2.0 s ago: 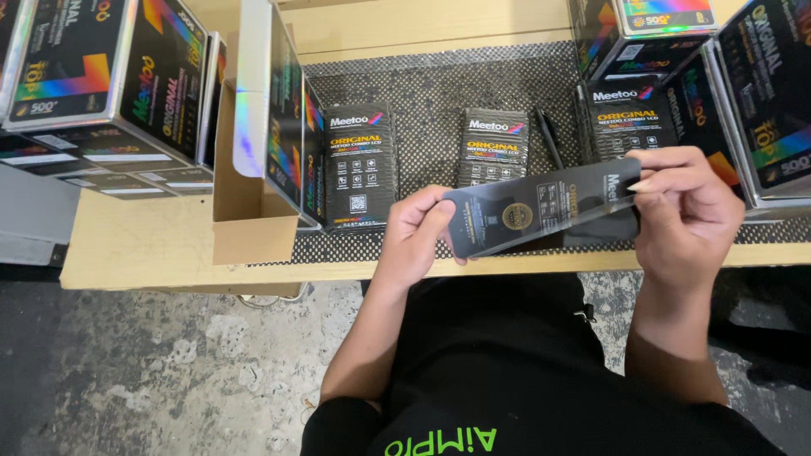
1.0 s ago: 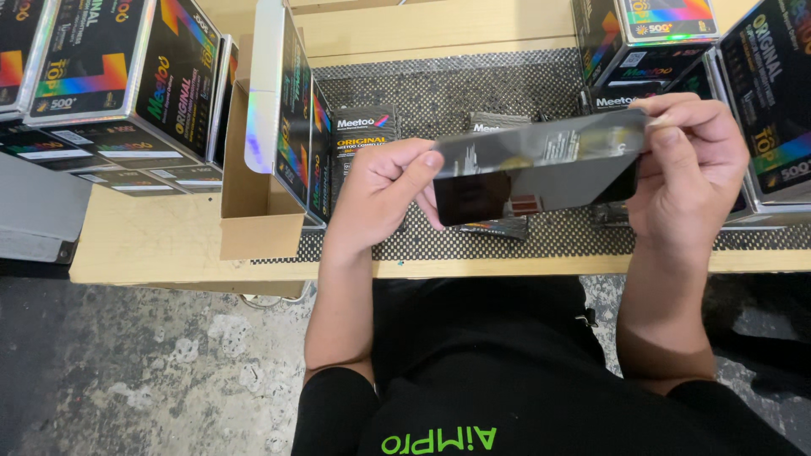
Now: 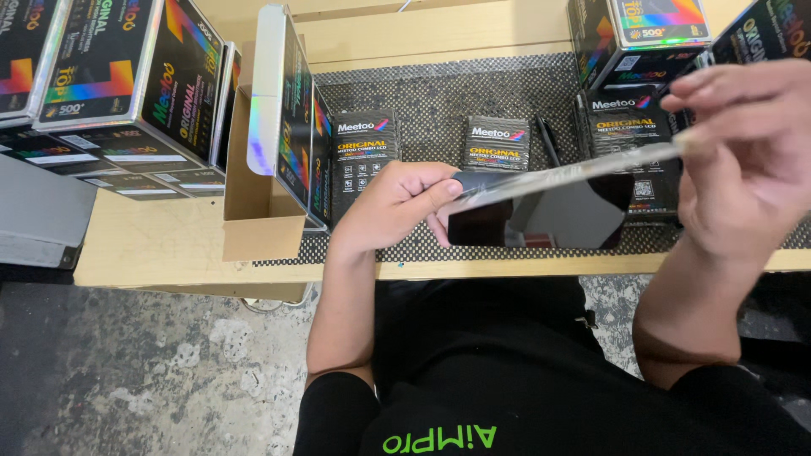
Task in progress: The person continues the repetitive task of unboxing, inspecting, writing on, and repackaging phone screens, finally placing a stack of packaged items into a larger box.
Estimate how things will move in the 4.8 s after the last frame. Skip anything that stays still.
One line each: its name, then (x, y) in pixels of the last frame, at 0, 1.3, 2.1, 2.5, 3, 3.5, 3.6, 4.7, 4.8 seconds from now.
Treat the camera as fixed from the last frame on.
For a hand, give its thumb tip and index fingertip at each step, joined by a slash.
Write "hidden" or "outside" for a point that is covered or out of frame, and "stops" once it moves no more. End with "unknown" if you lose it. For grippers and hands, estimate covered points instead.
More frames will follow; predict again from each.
phone screen with printed protective film: (539, 209) (513, 145) (499, 137) (518, 148) (537, 156) (529, 155) (528, 156) (521, 150) (521, 152)
left hand: (460, 187)/(436, 212) (456, 197)/(473, 183) (440, 202)/(450, 188) (454, 207)/(465, 192) (463, 214)/(477, 198) (458, 212)/(474, 195) (460, 212)/(474, 195) (449, 207)/(465, 193) (451, 208)/(465, 194)
right hand: (688, 126)/(686, 136) (491, 257)/(474, 187) (565, 157)/(585, 87) (521, 178)/(513, 184) (537, 173)/(529, 201) (511, 187)/(521, 201) (511, 186)/(519, 198) (490, 218)/(497, 204) (493, 222)/(496, 206)

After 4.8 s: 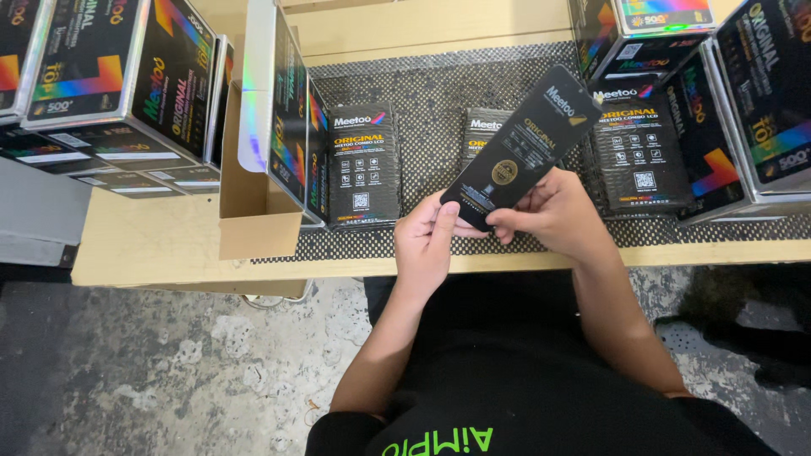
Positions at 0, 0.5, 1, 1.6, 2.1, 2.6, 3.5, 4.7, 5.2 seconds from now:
phone screen with printed protective film: (521, 149) (522, 146) (528, 149) (523, 144) (510, 137) (488, 126) (471, 136) (496, 153) (497, 161)
left hand: (450, 207)/(464, 192) (451, 211)/(461, 198) (465, 215)/(467, 200) (469, 213)/(467, 209) (460, 213)/(458, 209) (465, 210)/(457, 199) (484, 237)/(471, 165) (468, 207)/(466, 170) (471, 207)/(475, 179)
right hand: (492, 220)/(496, 205) (513, 183)/(527, 148) (536, 164)/(530, 159) (544, 142)/(530, 124) (571, 139)/(520, 128) (491, 193)/(483, 175) (472, 209)/(482, 156) (517, 219)/(501, 198) (511, 232)/(501, 208)

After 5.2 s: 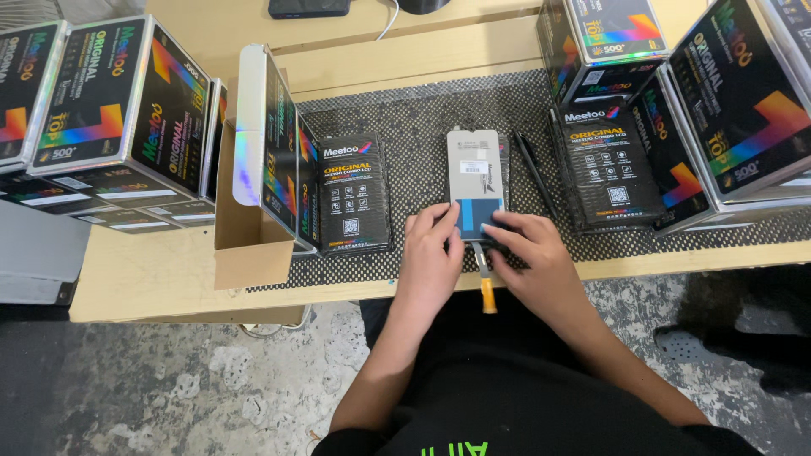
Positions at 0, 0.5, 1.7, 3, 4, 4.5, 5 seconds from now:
phone screen with printed protective film: (476, 185) (472, 188) (471, 205) (467, 205) stops
black pen: (533, 174) (533, 174) hidden (561, 136) (538, 152) (493, 156) (527, 169)
left hand: (455, 229)/(457, 203) (457, 235)/(457, 211) (445, 244)/(461, 254) (446, 250)/(460, 259) (452, 240)/(471, 225) (456, 239)/(467, 223) (452, 235)/(461, 220)
right hand: (494, 251)/(483, 228) (498, 248)/(486, 222) (511, 167)/(499, 125) (572, 137)/(602, 132) (536, 165)/(566, 139) (473, 154)/(467, 159) (467, 180)/(474, 166)

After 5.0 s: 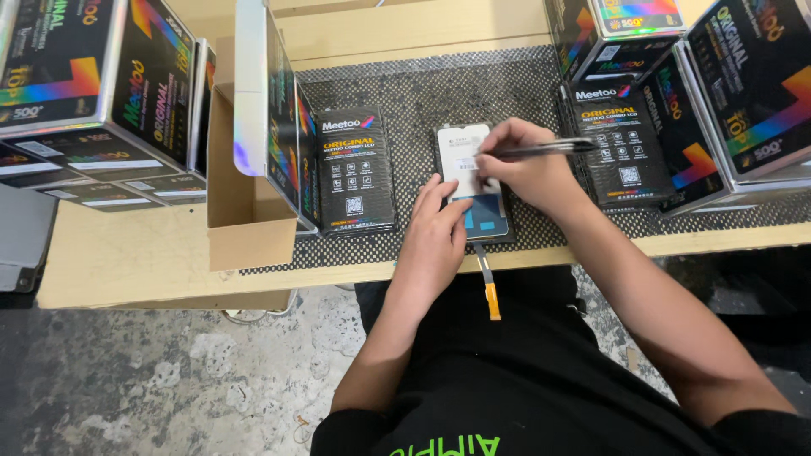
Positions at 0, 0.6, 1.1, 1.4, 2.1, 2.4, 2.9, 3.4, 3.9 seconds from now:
black pen: (537, 149) (540, 142) (534, 142) (532, 143) (533, 139) (532, 140) (535, 139) (533, 141) (584, 95)
right hand: (476, 160)/(483, 146) (482, 159)/(489, 153) (480, 161)/(485, 157) (479, 162)/(486, 158) (479, 162)/(484, 158) (477, 162)/(484, 157) (478, 160)/(488, 156) (476, 160)/(488, 157) (532, 135)/(531, 154)

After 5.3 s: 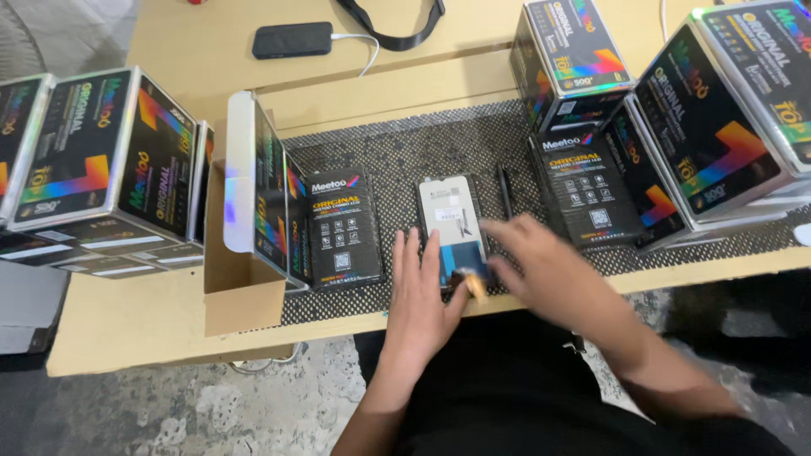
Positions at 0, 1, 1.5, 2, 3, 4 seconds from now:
phone screen with printed protective film: (454, 231) (492, 238) (543, 235) (647, 217) (626, 193) (551, 255)
black Meetoo bubble sleeve: hidden (441, 230) (441, 230) (442, 258) (482, 287) (490, 290)
left hand: (465, 289)/(434, 231) (481, 298)/(491, 275) (472, 294)/(465, 244) (484, 278)/(452, 267) (505, 312)/(476, 232) (523, 313)/(486, 232)
right hand: (494, 263)/(477, 224) (505, 283)/(485, 248) (543, 276)/(539, 247) (622, 272)/(631, 245) (596, 255)/(600, 234) (550, 292)/(541, 262)

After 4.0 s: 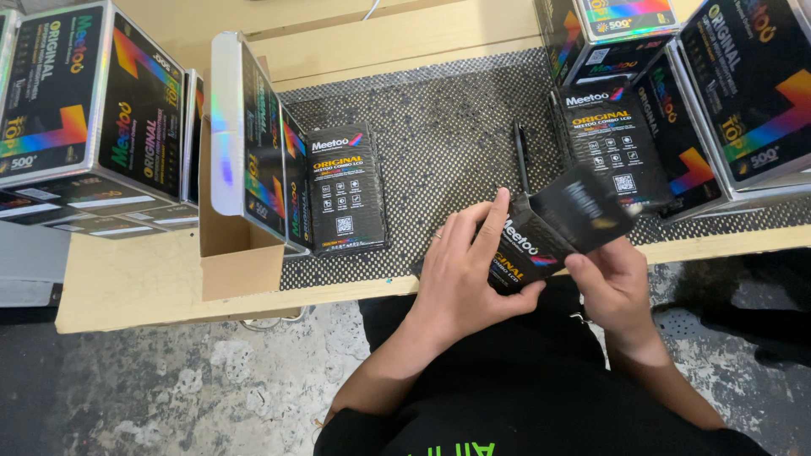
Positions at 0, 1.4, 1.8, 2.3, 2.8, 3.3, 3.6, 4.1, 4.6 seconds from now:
black Meetoo bubble sleeve: (504, 253) (613, 152) (605, 144) (615, 143) stops
left hand: (539, 279)/(504, 190) (593, 220)/(589, 169) (592, 213)/(590, 164) (599, 214)/(600, 171) (600, 212)/(600, 169) (595, 214)/(596, 176) (585, 229)/(589, 207) (526, 227)/(529, 203) (548, 234)/(546, 199)
right hand: (569, 257)/(560, 225) (625, 215)/(648, 168) (628, 209)/(659, 173) (639, 208)/(644, 180) (640, 203)/(642, 177) (639, 203)/(641, 174) (640, 201)/(640, 175) (646, 217)/(640, 218) (624, 220)/(648, 179)

